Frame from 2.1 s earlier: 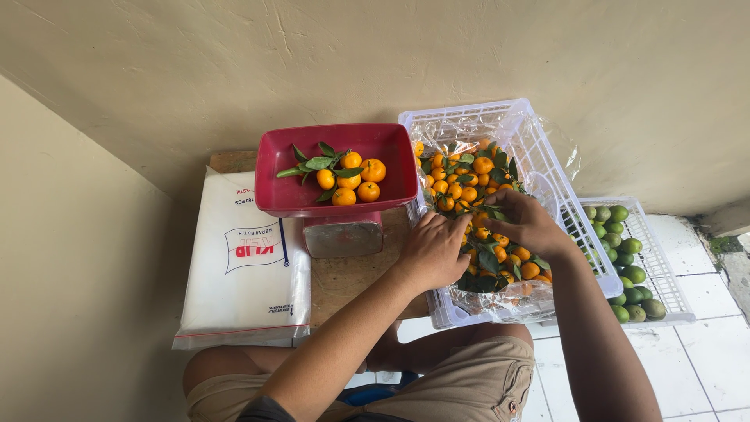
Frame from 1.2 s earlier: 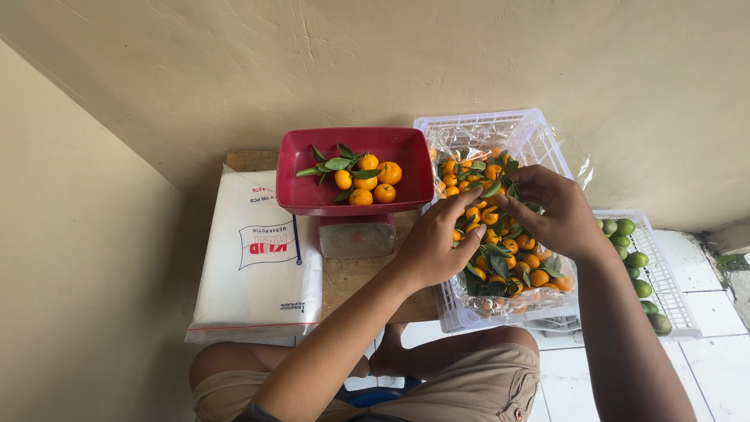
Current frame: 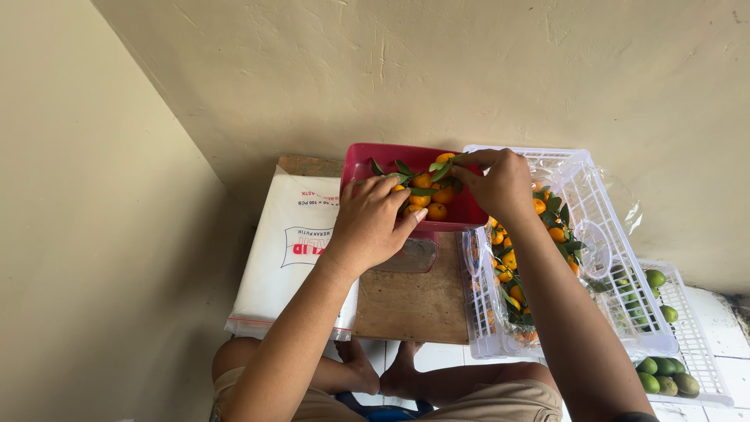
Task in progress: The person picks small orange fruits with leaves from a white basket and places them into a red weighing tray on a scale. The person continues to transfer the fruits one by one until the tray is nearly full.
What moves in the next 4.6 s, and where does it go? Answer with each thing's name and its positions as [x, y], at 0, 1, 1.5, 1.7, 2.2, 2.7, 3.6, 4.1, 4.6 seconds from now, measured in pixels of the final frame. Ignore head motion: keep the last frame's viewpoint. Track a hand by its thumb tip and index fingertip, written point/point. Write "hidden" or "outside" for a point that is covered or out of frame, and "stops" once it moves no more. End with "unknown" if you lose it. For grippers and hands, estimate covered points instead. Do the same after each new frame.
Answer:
small orange with leaf: hidden hidden hidden hidden hidden hidden [525, 253] [522, 251] [515, 237]
left hand: [418, 215]/[408, 194] [410, 215]/[403, 198] [388, 216]/[397, 197] [395, 219]/[412, 201] [531, 263]/[547, 260] [505, 280]/[496, 280] [534, 262]/[529, 240] [535, 259]/[530, 238] [529, 244]/[522, 226]
right hand: [453, 171]/[458, 162] [475, 183]/[461, 177] [504, 202]/[489, 193] [528, 215]/[517, 201] [530, 261]/[527, 249] [509, 285]/[506, 266] [544, 252]/[542, 260] [545, 252]/[542, 256] [557, 232]/[545, 245]

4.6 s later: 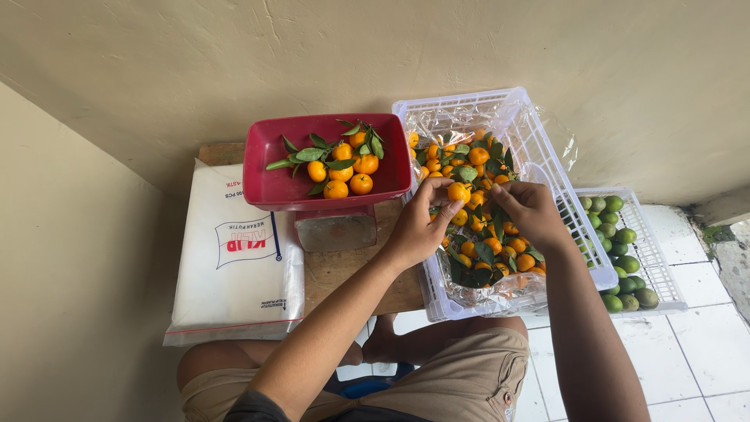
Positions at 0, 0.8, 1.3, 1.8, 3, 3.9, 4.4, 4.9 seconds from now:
small orange with leaf: [458, 193] [461, 204] [425, 198] [318, 168] [309, 189] stops
left hand: [459, 203]/[453, 184] [456, 201]/[467, 189] [410, 209]/[420, 182] [257, 182]/[260, 158] [289, 205]/[301, 194] [455, 230]/[462, 217] [451, 240]/[443, 237] [458, 240]/[449, 235]
right hand: [491, 184]/[484, 198] [472, 220]/[470, 182] [431, 220]/[425, 174] [310, 172]/[303, 161] [415, 160]/[409, 154] [475, 199]/[471, 190] [465, 229]/[463, 210] [459, 235]/[461, 217]

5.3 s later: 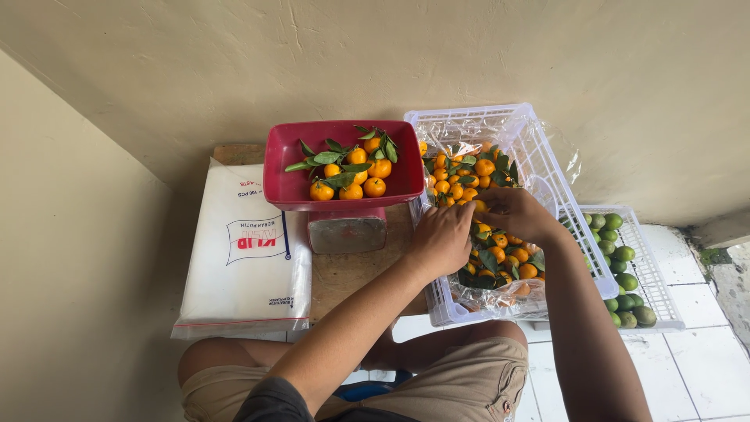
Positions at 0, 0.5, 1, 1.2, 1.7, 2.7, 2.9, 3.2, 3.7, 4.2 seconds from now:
small yellow-orange fruit: [478, 206] [486, 212] [460, 203] [425, 186] [395, 179] stops
left hand: [467, 237]/[472, 205] [482, 224]/[476, 201] [461, 218]/[452, 191] [427, 204]/[416, 174] [348, 190]/[345, 174] [481, 220]/[484, 208] [465, 225]/[467, 220] [460, 232]/[458, 230] [465, 232]/[460, 212] [484, 217]/[470, 196]
right hand: [476, 216]/[476, 201] [491, 212]/[481, 208] [466, 214]/[461, 189] [431, 188]/[429, 174] [397, 175]/[401, 167] [478, 200]/[483, 189] [472, 211]/[471, 196] [466, 226]/[465, 204] [475, 212]/[474, 199] [476, 215]/[476, 204]

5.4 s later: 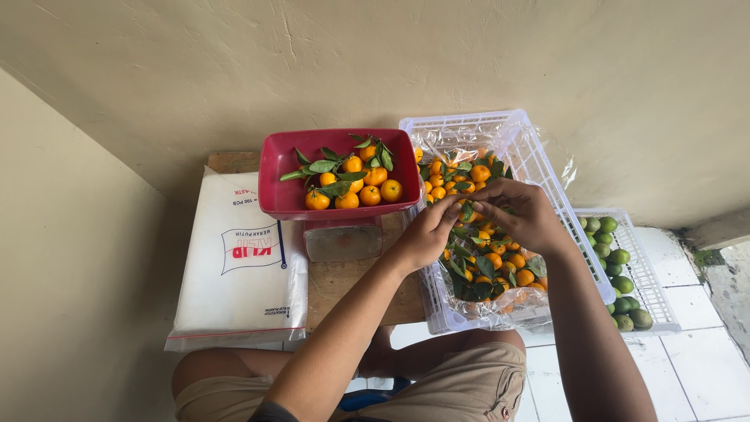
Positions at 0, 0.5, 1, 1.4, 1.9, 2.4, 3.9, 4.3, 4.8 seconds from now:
small orange with leaf: [465, 212] [444, 226] [382, 197] [356, 131] [340, 146] hidden [328, 153] stops
left hand: [458, 201]/[474, 196] [442, 236]/[443, 207] [370, 204]/[385, 182] [311, 170]/[305, 146] [315, 178]/[316, 159] [315, 177]/[317, 162] [463, 246]/[466, 232] [456, 250]/[451, 243] [456, 252]/[450, 249]
right hand: [471, 206]/[468, 196] [458, 218]/[454, 210] [392, 214]/[389, 182] [364, 145]/[369, 123] [346, 152]/[344, 140] [343, 164]/[328, 159] [481, 210]/[474, 191] [467, 226]/[464, 201] [469, 232]/[464, 213]

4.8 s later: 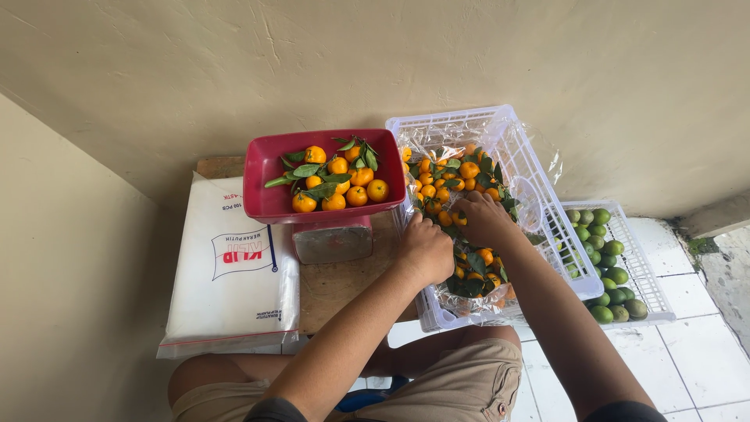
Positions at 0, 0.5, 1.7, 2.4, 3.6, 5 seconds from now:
small orange fruit: hidden hidden [460, 221] [459, 218] [416, 204] hidden
left hand: [446, 248]/[440, 246] [450, 250]/[448, 223] [456, 232]/[451, 215] [451, 224]/[454, 204] [410, 228]/[404, 198] [264, 197]/[286, 182]
right hand: [460, 228]/[455, 209] [452, 215]/[455, 204] [459, 205]/[453, 213] [465, 221]/[462, 216] [411, 224]/[405, 207] [391, 168]/[392, 161]

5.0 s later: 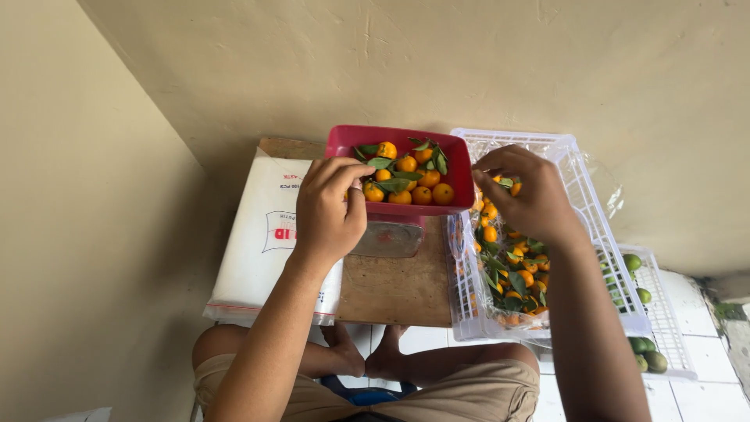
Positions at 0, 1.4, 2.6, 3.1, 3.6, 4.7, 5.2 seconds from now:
left hand: [351, 184]/[374, 173] [494, 256]/[491, 250] [508, 252]/[508, 236] [522, 244]/[506, 237] [519, 251]/[514, 232] [523, 243]/[514, 230] [521, 244]/[512, 231]
right hand: [473, 177]/[474, 171] [505, 279]/[500, 262] [514, 235]/[505, 250] [519, 225]/[511, 256] [517, 236]/[511, 246] [523, 249]/[518, 233] [513, 257]/[511, 232]

